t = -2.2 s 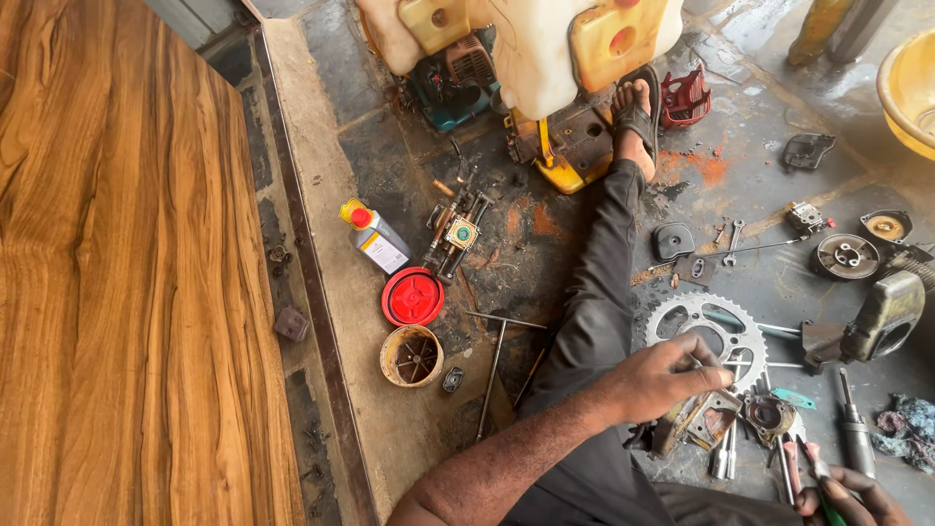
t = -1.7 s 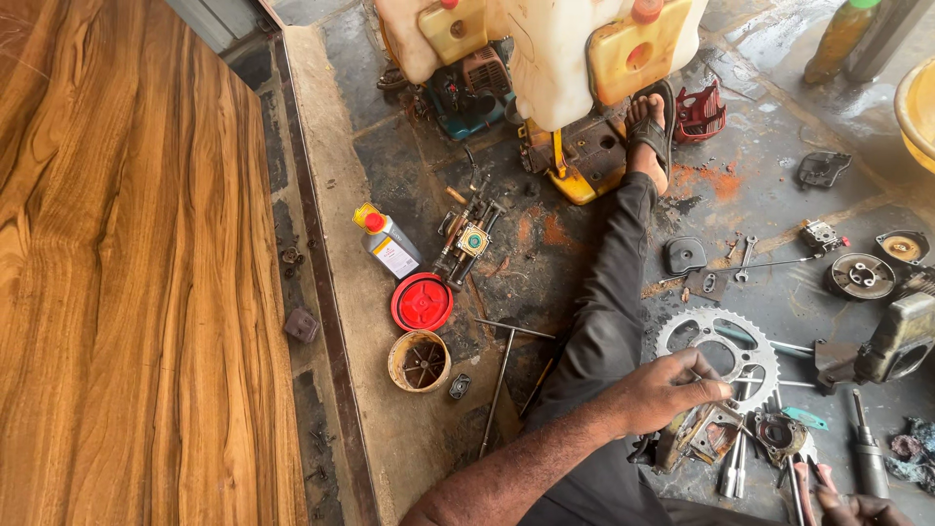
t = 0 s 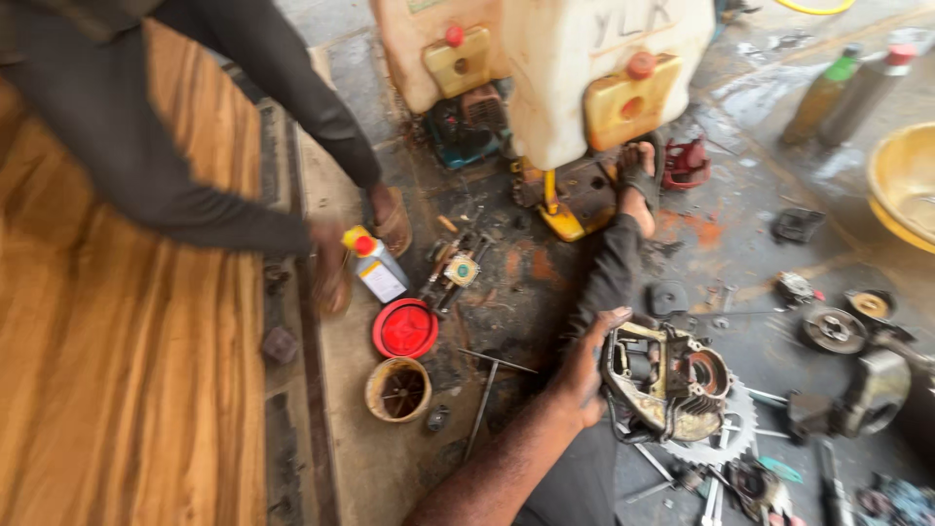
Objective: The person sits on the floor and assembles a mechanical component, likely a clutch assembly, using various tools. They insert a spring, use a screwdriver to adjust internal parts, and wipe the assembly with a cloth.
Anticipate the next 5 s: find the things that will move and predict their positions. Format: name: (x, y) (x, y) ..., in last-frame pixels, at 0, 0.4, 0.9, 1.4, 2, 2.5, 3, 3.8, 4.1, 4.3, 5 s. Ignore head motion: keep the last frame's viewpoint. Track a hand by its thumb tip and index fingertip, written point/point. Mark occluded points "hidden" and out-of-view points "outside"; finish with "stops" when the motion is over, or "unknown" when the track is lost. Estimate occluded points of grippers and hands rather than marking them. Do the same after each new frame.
metal engine crankcase: (665, 380) (757, 382) (793, 431) (769, 449) (771, 453) (768, 455) (766, 460) (771, 464) (769, 465) (767, 463) (757, 457)
green-handled hand tool: hidden outside outside (772, 480) (779, 486) (775, 488) (777, 492) (793, 518) (790, 511) (785, 511) (763, 501)
left hand: (615, 309)/(640, 318) (659, 321)/(683, 340) (710, 368)/(723, 391) (714, 391)/(720, 423) (707, 388)/(727, 437) (705, 392)/(725, 438) (708, 393)/(726, 440) (709, 396)/(729, 438) (711, 400)/(731, 446) (712, 398)/(732, 438) (710, 398)/(725, 445)
right hand: (858, 490)/(865, 496) outside (814, 512)/(802, 493) (772, 491)/(777, 473) (781, 501)/(795, 479) (780, 511)/(784, 488) (780, 516)/(789, 494) outside/(813, 516) outside/(805, 509) outside/(797, 508) (765, 525)/(774, 503)

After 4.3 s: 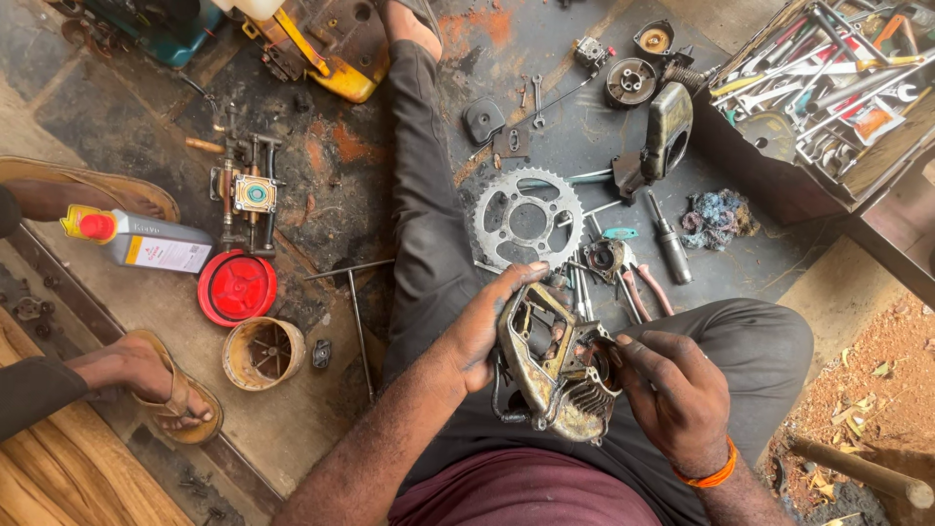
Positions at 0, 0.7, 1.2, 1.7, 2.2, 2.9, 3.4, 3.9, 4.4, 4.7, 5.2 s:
metal engine crankcase: (557, 364) (549, 355) (560, 355) (572, 353) (572, 355) (565, 363) (564, 364) (566, 357) (569, 353) (569, 352) (582, 335)
green-handled hand tool: (618, 343) (601, 339) (617, 338) (639, 354) (631, 362) (634, 358) (625, 356) (626, 354) (623, 354) (622, 353) hidden
left hand: (535, 264)/(565, 291) (534, 264)/(563, 298) (551, 277)/(564, 302) (585, 301)/(572, 304) (580, 299)/(571, 307) (547, 282)/(568, 290) (552, 283)/(564, 302) (568, 294)/(565, 306) (585, 313)/(568, 311) (587, 311)/(566, 309) (603, 343)/(569, 320)
right hand: (620, 357)/(625, 339) (607, 358)/(609, 338) (619, 351)/(626, 333) (616, 343)/(627, 333) (611, 355)/(618, 342) (614, 349)/(626, 336) (607, 353)/(619, 340) (610, 351)/(619, 337) (605, 348)/(616, 337) (605, 346)/(617, 337) (625, 327)/(630, 332)

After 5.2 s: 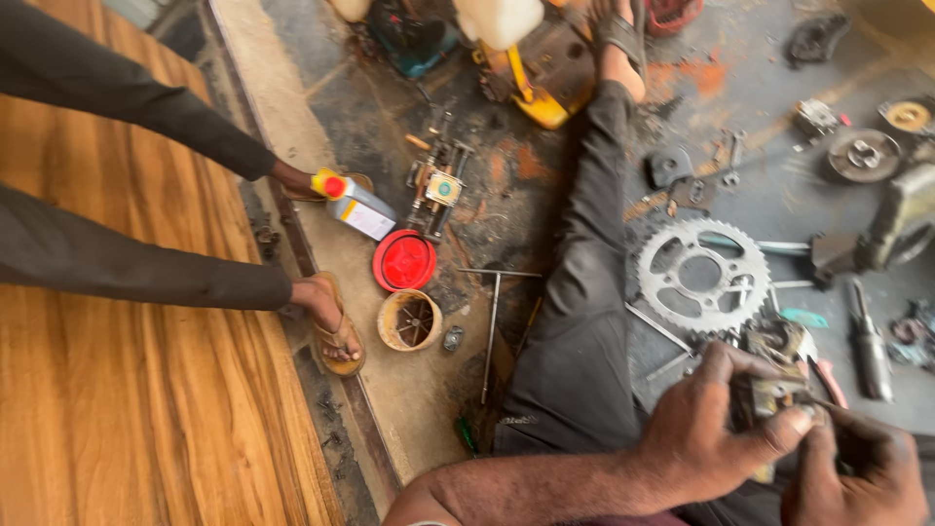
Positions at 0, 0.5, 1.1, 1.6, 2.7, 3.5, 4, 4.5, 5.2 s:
metal engine crankcase: (767, 406) (766, 400) (765, 402) (761, 408) (744, 416) (710, 290) stops
green-handled hand tool: hidden hidden hidden hidden (847, 448) (877, 452) hidden hidden hidden
dirty blue rag: (915, 336) (915, 336) (915, 336) (915, 336) (915, 336) (915, 336) (915, 336) outside (828, 431)
left hand: (798, 420)/(750, 387) (784, 419)/(748, 388) (783, 417)/(742, 383) (787, 405)/(749, 369) (762, 368)/(753, 364) (676, 234)/(692, 239) (705, 243)/(689, 234) (693, 336)/(693, 323) (808, 426)/(826, 431)
right hand: (814, 422)/(819, 431) (807, 418)/(822, 429) (806, 417)/(822, 425) (797, 415)/(812, 425) (821, 429)/(834, 420) (886, 424)/(876, 435) outside outside (847, 448)/(876, 417)

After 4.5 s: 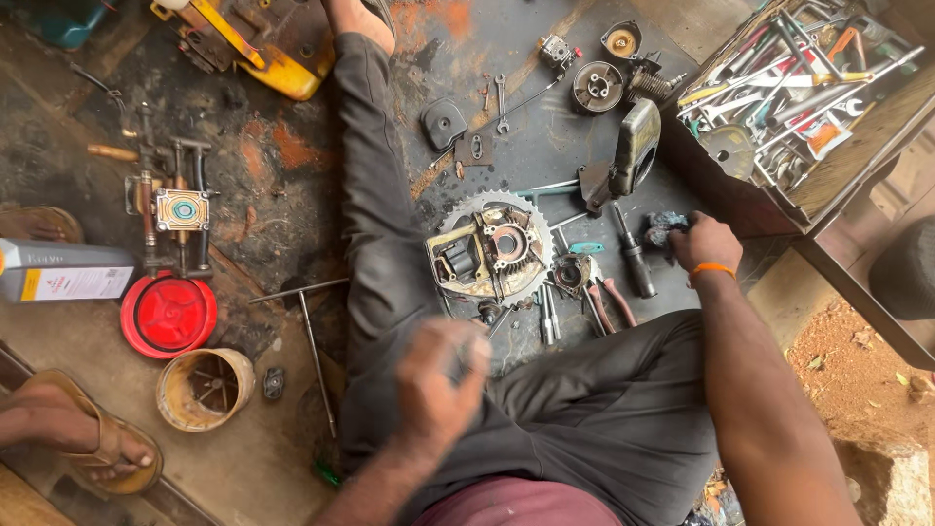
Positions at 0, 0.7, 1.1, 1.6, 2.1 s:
metal engine crankcase: (485, 251) (485, 251) (485, 251) (492, 262) (488, 42)
dirty blue rag: (666, 229) (608, 353) (698, 240) stops
left hand: (482, 344)/(478, 331) (594, 352)/(607, 348) (436, 278)/(392, 254) (445, 254)/(440, 254) (454, 49)/(458, 63)
right hand: (671, 233)/(688, 223) (623, 364)/(635, 329) (664, 277)/(702, 249) (614, 270)/(625, 267) (632, 262)/(641, 260)

